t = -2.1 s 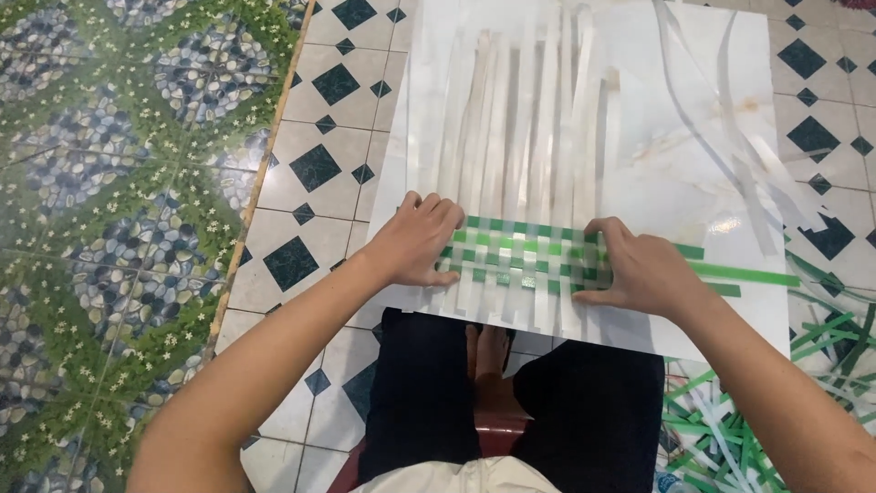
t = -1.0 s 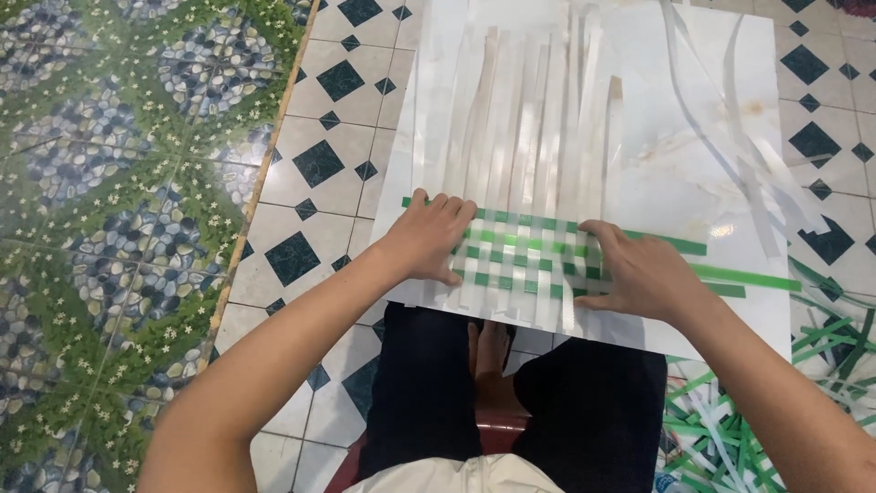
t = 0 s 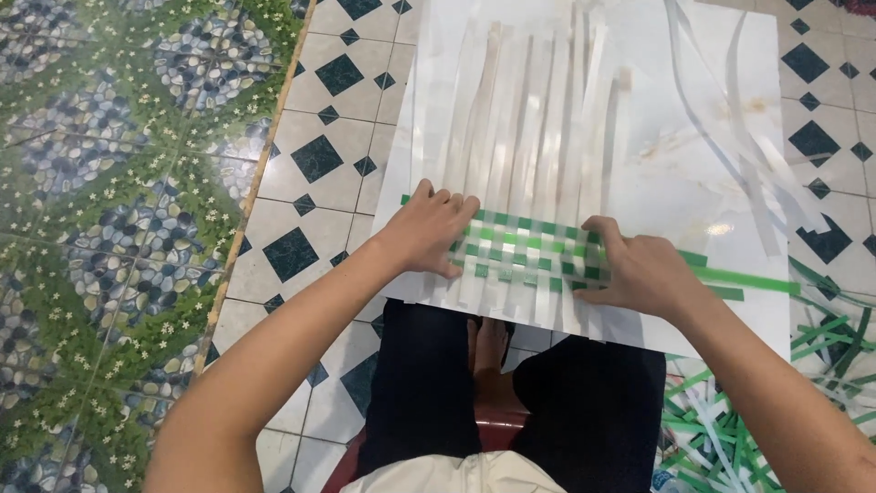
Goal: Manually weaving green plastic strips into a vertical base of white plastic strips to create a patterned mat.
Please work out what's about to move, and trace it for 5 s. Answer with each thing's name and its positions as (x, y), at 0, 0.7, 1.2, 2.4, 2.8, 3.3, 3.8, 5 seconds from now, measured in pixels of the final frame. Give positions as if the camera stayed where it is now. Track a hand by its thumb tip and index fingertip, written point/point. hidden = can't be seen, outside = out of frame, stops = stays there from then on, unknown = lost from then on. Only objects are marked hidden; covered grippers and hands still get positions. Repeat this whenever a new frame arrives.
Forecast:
left hand: (456, 272)/(464, 218) (453, 271)/(480, 201) (452, 270)/(482, 197) (455, 267)/(478, 200) (451, 271)/(483, 194) (452, 271)/(486, 200) (451, 270)/(478, 206) (450, 272)/(474, 198)
right hand: (579, 297)/(589, 229) (579, 301)/(585, 224) (579, 303)/(583, 222) (577, 302)/(584, 237) (572, 306)/(577, 226) (575, 302)/(573, 222) (575, 300)/(579, 217) (591, 301)/(600, 206)

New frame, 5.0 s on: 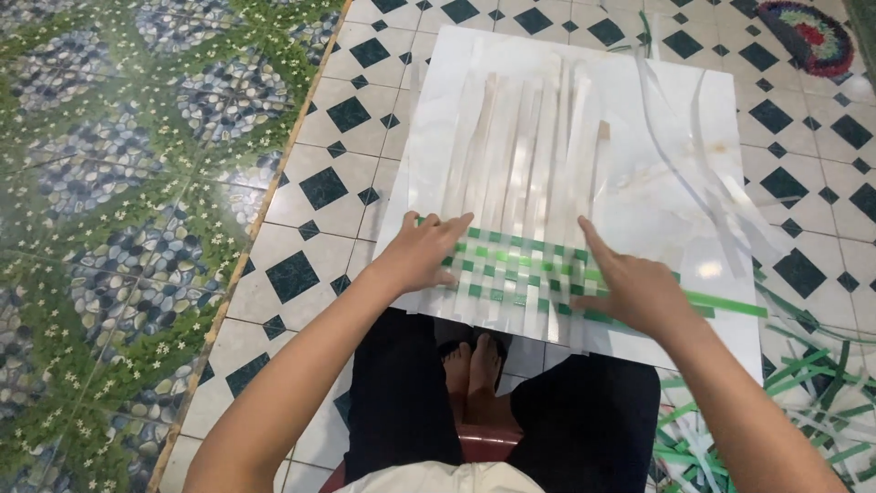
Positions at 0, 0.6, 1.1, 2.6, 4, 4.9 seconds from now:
left hand: (448, 283)/(471, 218) (581, 381)/(559, 400) (620, 400)/(593, 403) (412, 267)/(421, 185) (406, 261)/(422, 193) (412, 260)/(425, 193)
right hand: (575, 310)/(581, 225) (680, 333)/(664, 366) (644, 358)/(649, 403) (466, 252)/(499, 217) (402, 293)/(440, 217) (405, 295)/(439, 218)

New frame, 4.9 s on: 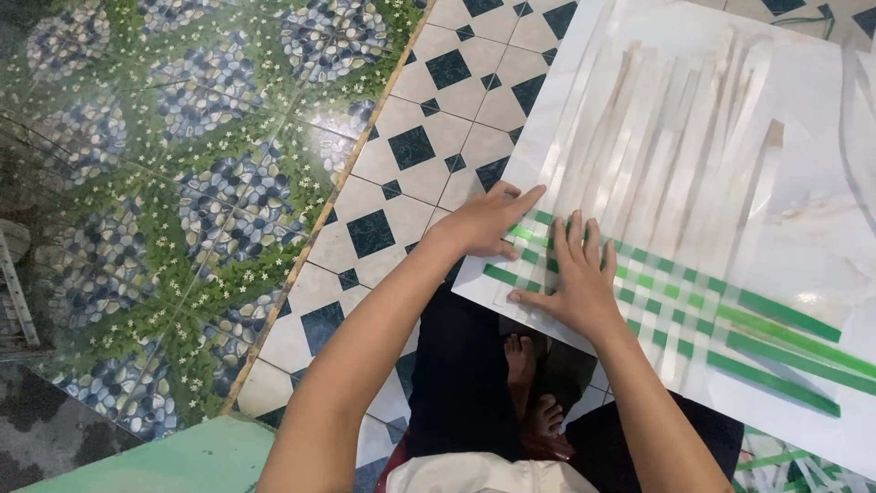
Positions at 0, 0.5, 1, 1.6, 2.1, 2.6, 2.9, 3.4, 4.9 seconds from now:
left hand: (515, 258)/(545, 188) (515, 261)/(542, 190) (512, 264)/(539, 194) (510, 267)/(534, 189) (514, 261)/(534, 189) (529, 289)/(535, 261) (529, 297)/(542, 255) (530, 299)/(540, 253) (535, 312)/(553, 271)

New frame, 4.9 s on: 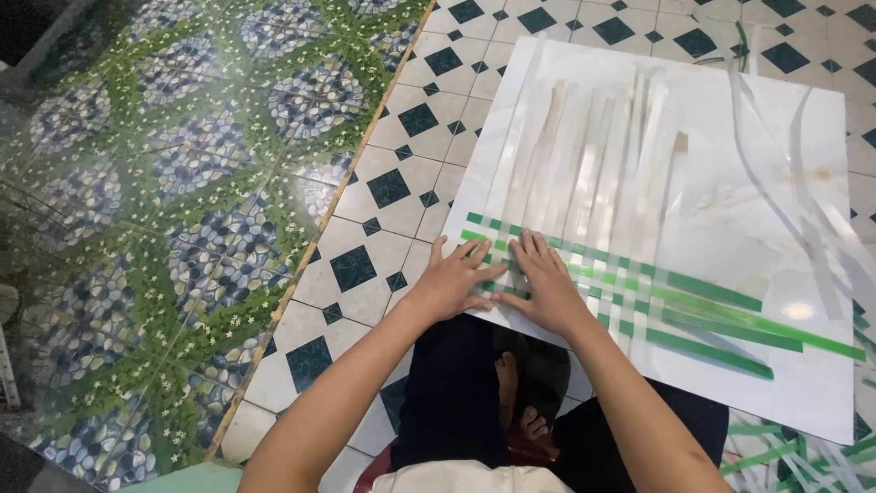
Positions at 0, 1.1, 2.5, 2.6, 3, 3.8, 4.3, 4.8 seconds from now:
right hand: (492, 297)/(512, 243) (507, 307)/(514, 241) (505, 309)/(511, 245) (505, 308)/(511, 245) (517, 318)/(513, 246) (525, 314)/(512, 245) (533, 323)/(516, 246) (533, 325)/(518, 247)

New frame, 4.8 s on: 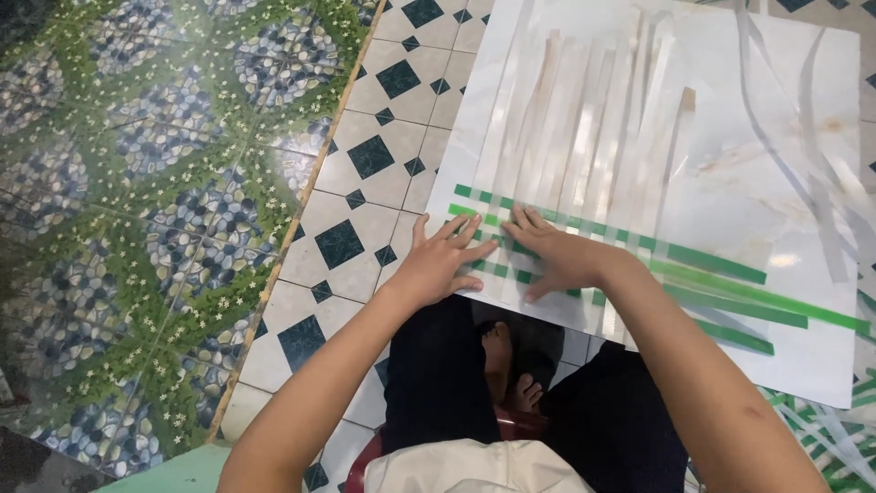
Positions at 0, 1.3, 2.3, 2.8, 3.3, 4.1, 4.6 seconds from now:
left hand: (481, 286)/(497, 245) (482, 286)/(497, 244) (454, 249)/(486, 169) (450, 246)/(505, 175) (454, 248)/(489, 167) (457, 246)/(497, 175) (450, 217)/(493, 177)
right hand: (525, 304)/(508, 221) (529, 299)/(508, 223) (533, 301)/(510, 222) (532, 301)/(511, 223) (531, 302)/(509, 220) (526, 301)/(504, 221) (545, 270)/(536, 215)

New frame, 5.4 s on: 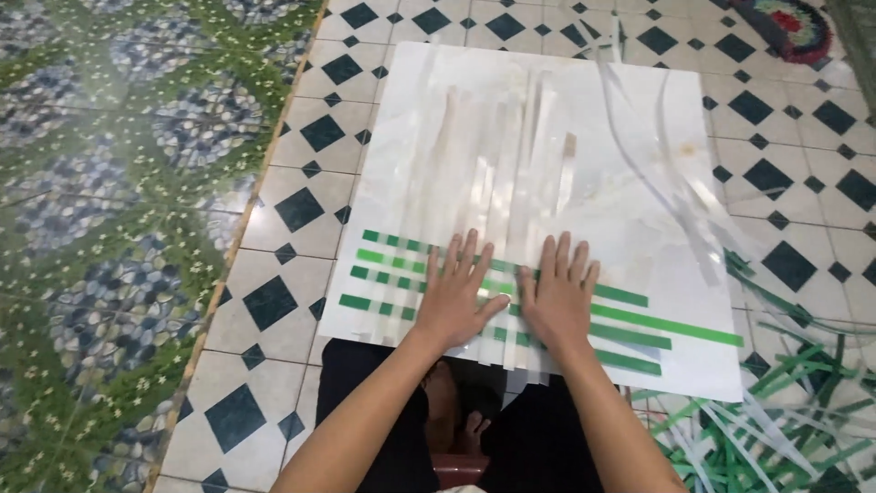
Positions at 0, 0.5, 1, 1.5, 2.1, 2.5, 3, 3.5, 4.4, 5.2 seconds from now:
translucent white plastic strip: (627, 153) (627, 153) (622, 122) (674, 126) (370, 394) (441, 434) outside (570, 489) (697, 447) hidden
left hand: (515, 297)/(492, 247) (510, 290)/(490, 237) (507, 290)/(488, 237) (498, 271)/(486, 232) (187, 351)/(244, 382) (300, 366)/(359, 402) (514, 430)/(522, 468) (306, 382)/(356, 423) (366, 357)/(405, 299) (390, 326)/(406, 284)
right hand: (521, 266)/(547, 239) (688, 192)/(689, 188) (697, 189)/(697, 191) (703, 328)/(696, 327) (624, 441)/(656, 481) (684, 464)/(683, 490) (602, 448)/outside outside (672, 480)/(663, 485) (874, 333)/(855, 331)

